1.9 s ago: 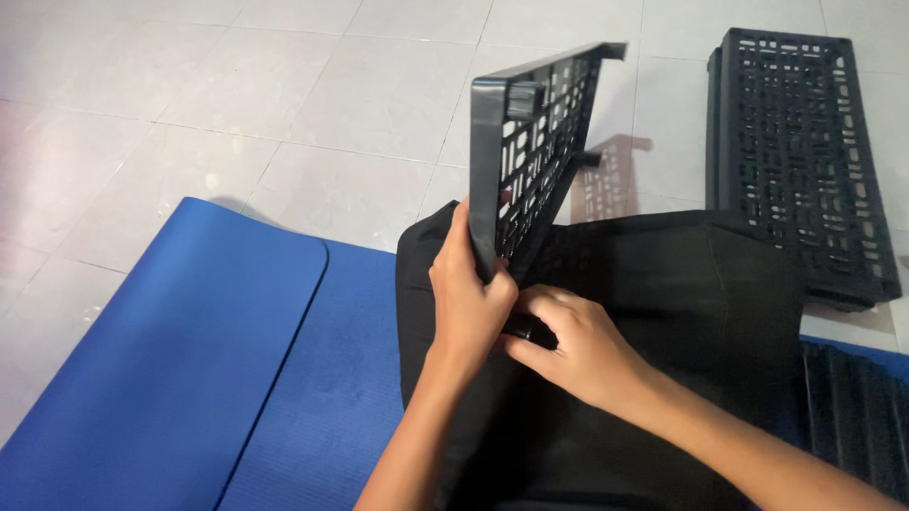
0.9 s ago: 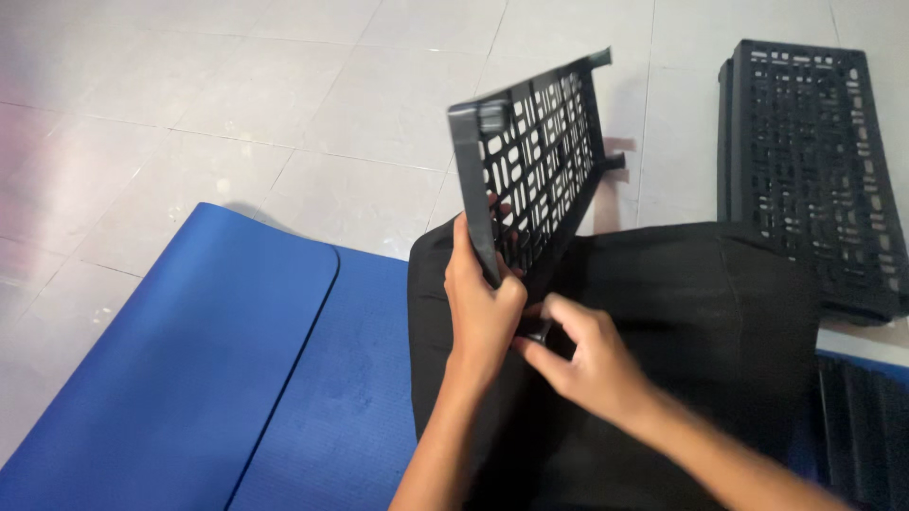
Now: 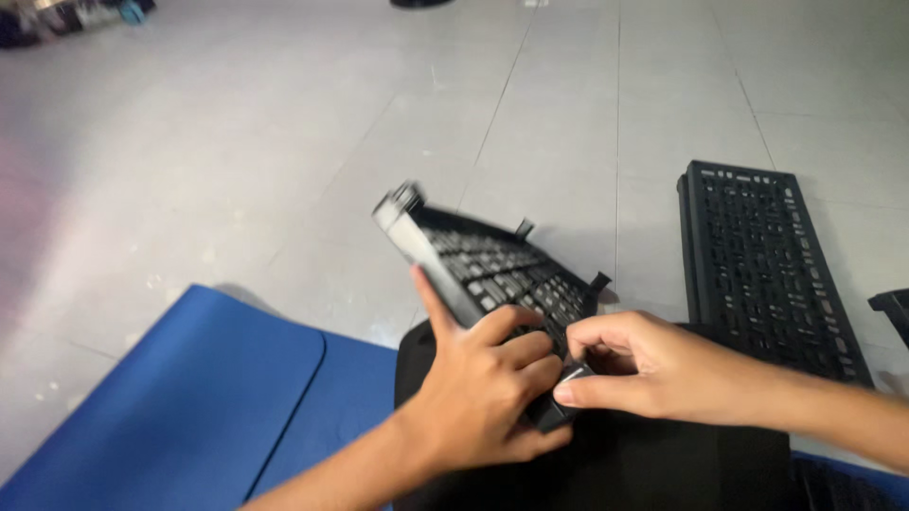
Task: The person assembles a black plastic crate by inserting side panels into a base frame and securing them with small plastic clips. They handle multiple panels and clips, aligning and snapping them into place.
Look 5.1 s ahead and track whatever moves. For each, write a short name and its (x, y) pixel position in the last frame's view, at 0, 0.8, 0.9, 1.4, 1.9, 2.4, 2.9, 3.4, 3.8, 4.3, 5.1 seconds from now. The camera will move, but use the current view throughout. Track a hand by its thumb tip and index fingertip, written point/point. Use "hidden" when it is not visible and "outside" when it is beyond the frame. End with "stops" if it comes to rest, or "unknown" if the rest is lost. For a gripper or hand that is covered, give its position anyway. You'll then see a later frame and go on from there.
black perforated shelf panel: (497, 277) (490, 290) (489, 294) (479, 292) (489, 301) (494, 301) (490, 308) (502, 313) (505, 308) (507, 312) (549, 311)
small black foot cap: (575, 380) (596, 446) (602, 448) (596, 442) (592, 459) (585, 451) (588, 446) (596, 448) (591, 446) (594, 439) outside
small black foot cap: (599, 282) (556, 345) (558, 349) (550, 349) (559, 346) (570, 336) (577, 332) (591, 333) (594, 328) (604, 327) (735, 305)
small black foot cap: (524, 229) (516, 265) (515, 269) (506, 269) (513, 266) (522, 258) (519, 262) (528, 267) (536, 256) (542, 259) (656, 256)
left hand: (556, 434)/(542, 375) (548, 487)/(529, 418) (549, 489)/(527, 419) (547, 486)/(522, 421) (543, 509)/(530, 435) (541, 498)/(528, 433) (549, 492)/(527, 434) (555, 496)/(536, 435) (551, 486)/(529, 432) (555, 481)/(528, 431) (527, 395)/(492, 371)
right hand: (565, 402)/(596, 392) (608, 467)/(641, 481) (609, 464)/(643, 482) (608, 460)/(643, 471) (604, 474)/(635, 491) (587, 472)/(615, 490) (594, 465)/(625, 477) (604, 464)/(622, 478) (597, 468)/(622, 480) (595, 459)/(632, 471) outside

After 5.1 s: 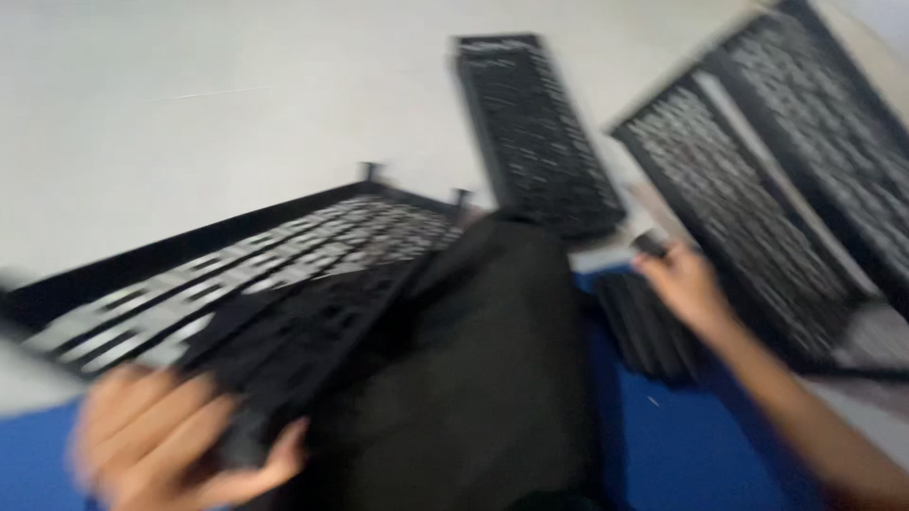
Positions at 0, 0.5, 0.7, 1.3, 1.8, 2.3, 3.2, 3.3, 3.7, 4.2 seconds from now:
black perforated shelf panel: (270, 291) (274, 267) (275, 261) (85, 248) outside (153, 355) (174, 461) (174, 464) (180, 464) (205, 430)
small black foot cap: (650, 246) (606, 312) hidden hidden hidden hidden hidden hidden hidden hidden
small black foot cap: (463, 199) (478, 192) (484, 190) (505, 181) (381, 375) outside outside outside outside outside
right hand: (630, 258)/(640, 248) (601, 322)/(614, 311) (591, 261)/(602, 249) (518, 169)/(500, 178) (384, 373)/(355, 348) outside outside outside outside outside

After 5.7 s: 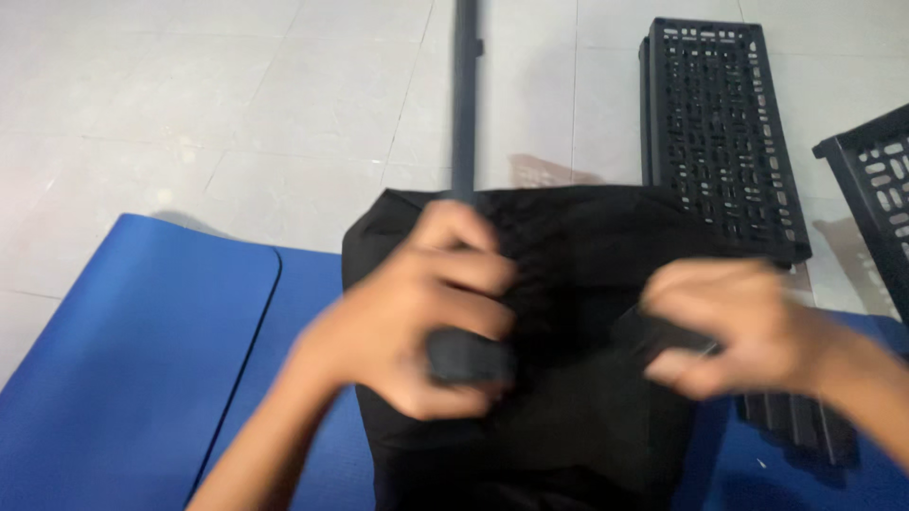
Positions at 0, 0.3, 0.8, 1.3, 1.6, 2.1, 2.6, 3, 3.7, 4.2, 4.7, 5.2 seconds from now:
black perforated shelf panel: (464, 156) (511, 124) (660, 133) (724, 156) (740, 150) (606, 92) (422, 179) (425, 191) (429, 121) (459, 121) (377, 111) (603, 81)
small black foot cap: (660, 338) (781, 262) (825, 374) (768, 352) (755, 345) hidden hidden hidden hidden hidden hidden hidden
small black foot cap: hidden hidden hidden hidden hidden hidden (504, 367) (494, 356) (547, 308) (548, 333) (630, 250) (817, 307)
left hand: (496, 399)/(500, 343) (571, 320)/(561, 270) (831, 264)/(826, 219) (859, 261)/(844, 222) (883, 257)/(865, 215) (657, 173)/(645, 113) (406, 204)/(353, 133) (471, 387)/(442, 274) (500, 370)/(482, 305) (471, 385)/(473, 335) (424, 329)/(402, 291) (650, 290)/(647, 256)
right hand: (651, 358)/(655, 318) (762, 296)/(773, 255) (799, 372)/(830, 366) (757, 357)/(781, 353) (745, 347)/(772, 345) (708, 306)/(722, 287) (480, 379)/(485, 351) (471, 361)/(483, 342) (508, 336)/(520, 308) (544, 360)/(546, 341) (632, 271)/(596, 248) (808, 317)/(815, 288)

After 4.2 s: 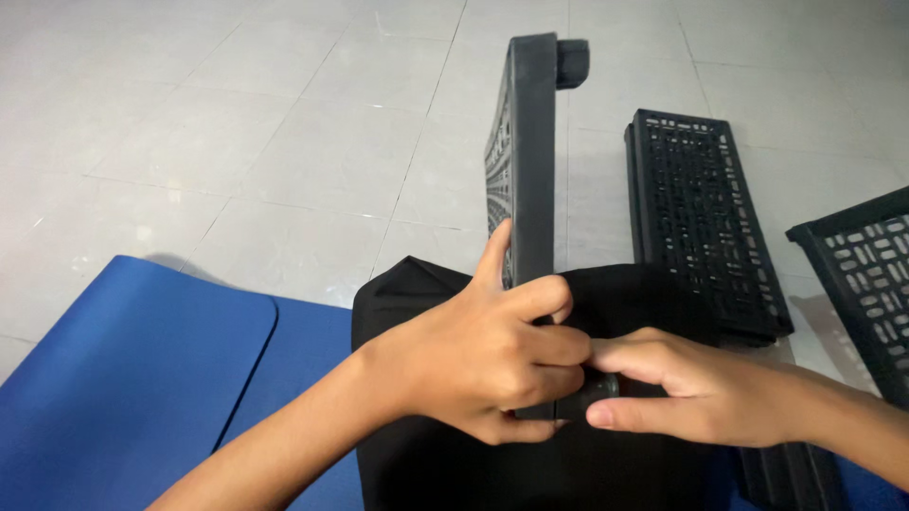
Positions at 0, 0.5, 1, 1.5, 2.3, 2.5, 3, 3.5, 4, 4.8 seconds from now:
black perforated shelf panel: (520, 199) (453, 189) (581, 178) (618, 222) (636, 240) (645, 242) (623, 240) (632, 164) (653, 197) (663, 243)
small black foot cap: (594, 390) (662, 315) (820, 372) (735, 412) hidden hidden hidden hidden hidden hidden
left hand: (545, 437)/(547, 389) (500, 383)/(480, 347) (688, 352)/(684, 321) (729, 354)/(736, 334) (687, 398)/(685, 382) (677, 412)/(695, 384) (591, 244)/(560, 226) (630, 151)/(604, 138) (652, 163)/(629, 154) (649, 194)/(620, 183)
right hand: (597, 416)/(588, 398) (668, 334)/(629, 311) (814, 381)/(815, 354) (721, 415)/(744, 404) (718, 293)/(701, 265) (711, 298)/(694, 261) (715, 302)/(722, 236) (729, 230)/(719, 228) (732, 240)/(718, 243) (814, 310)/(797, 307)

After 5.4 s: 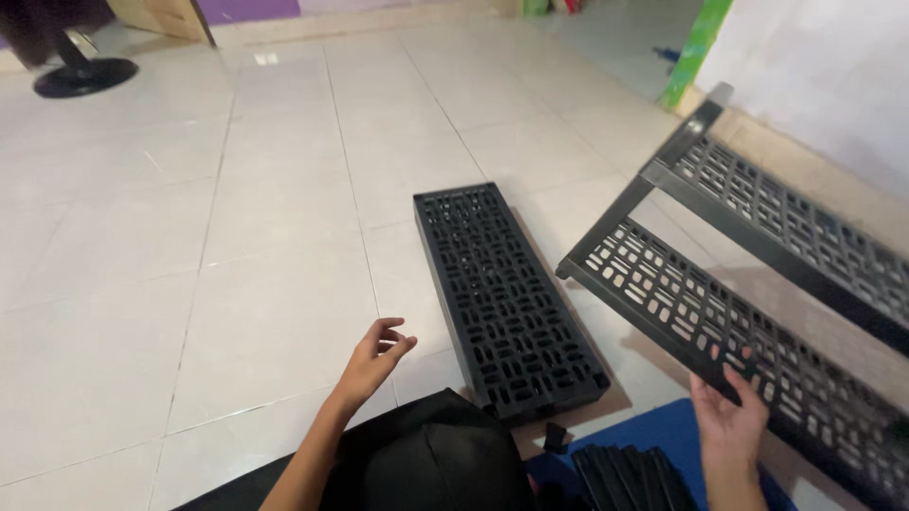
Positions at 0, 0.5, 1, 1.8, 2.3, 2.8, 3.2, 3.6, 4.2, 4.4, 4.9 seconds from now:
black two-tier plastic rack: (753, 284) (661, 213) (481, 203) (201, 308) (301, 384) (324, 393) (321, 409) (303, 419) (241, 445) (239, 457) (240, 463)
left hand: (413, 337)/(404, 323) (386, 370)/(343, 302) outside/(38, 504) outside outside outside outside outside outside outside outside
right hand: (725, 375)/(745, 350) (724, 362)/(713, 330) (547, 372)/(533, 341) (204, 428)/(230, 408) outside outside outside outside outside outside outside

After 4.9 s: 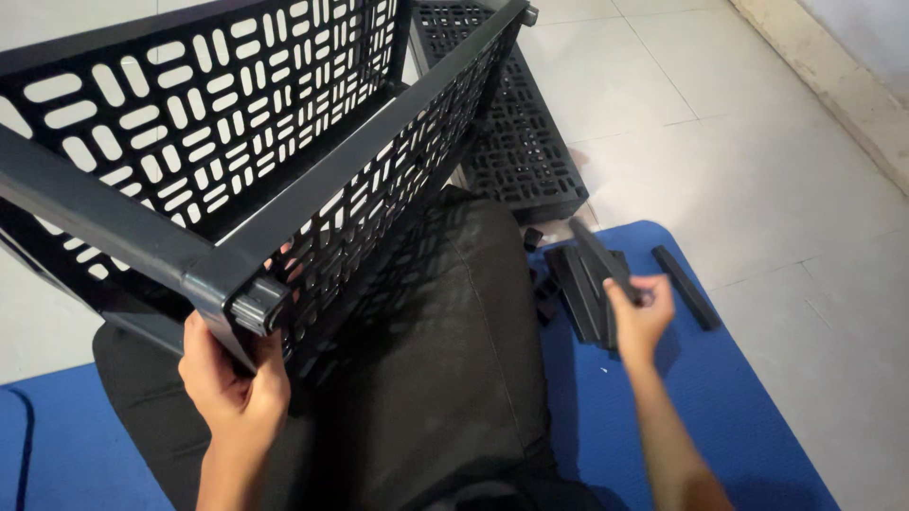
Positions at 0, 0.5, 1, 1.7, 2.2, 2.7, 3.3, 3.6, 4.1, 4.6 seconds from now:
black two-tier plastic rack: (270, 177) (271, 178) (263, 163) (228, 183) (109, 224) (65, 280) (89, 290) (81, 305) (74, 321) (132, 312)
black square plastic tube: (604, 261) (597, 275) (578, 282) (526, 299) stops
left hand: (269, 319)/(242, 300) (271, 325)/(248, 307) (290, 326)/(267, 300) (299, 343)/(273, 289) (198, 331)/(203, 223) (2, 414)/(103, 487) (73, 374)/(122, 462) (55, 378)/(95, 472) (59, 378)/(99, 471) (248, 506)/(260, 490)
right hand: (609, 279)/(632, 277) (591, 305)/(607, 303) (554, 295)/(566, 293) (378, 323)/(394, 259) (268, 303)/(268, 260) (310, 469)/(292, 386) (290, 460)/(276, 394) (291, 482)/(271, 409) (306, 471)/(287, 405) (311, 477)/(307, 428)

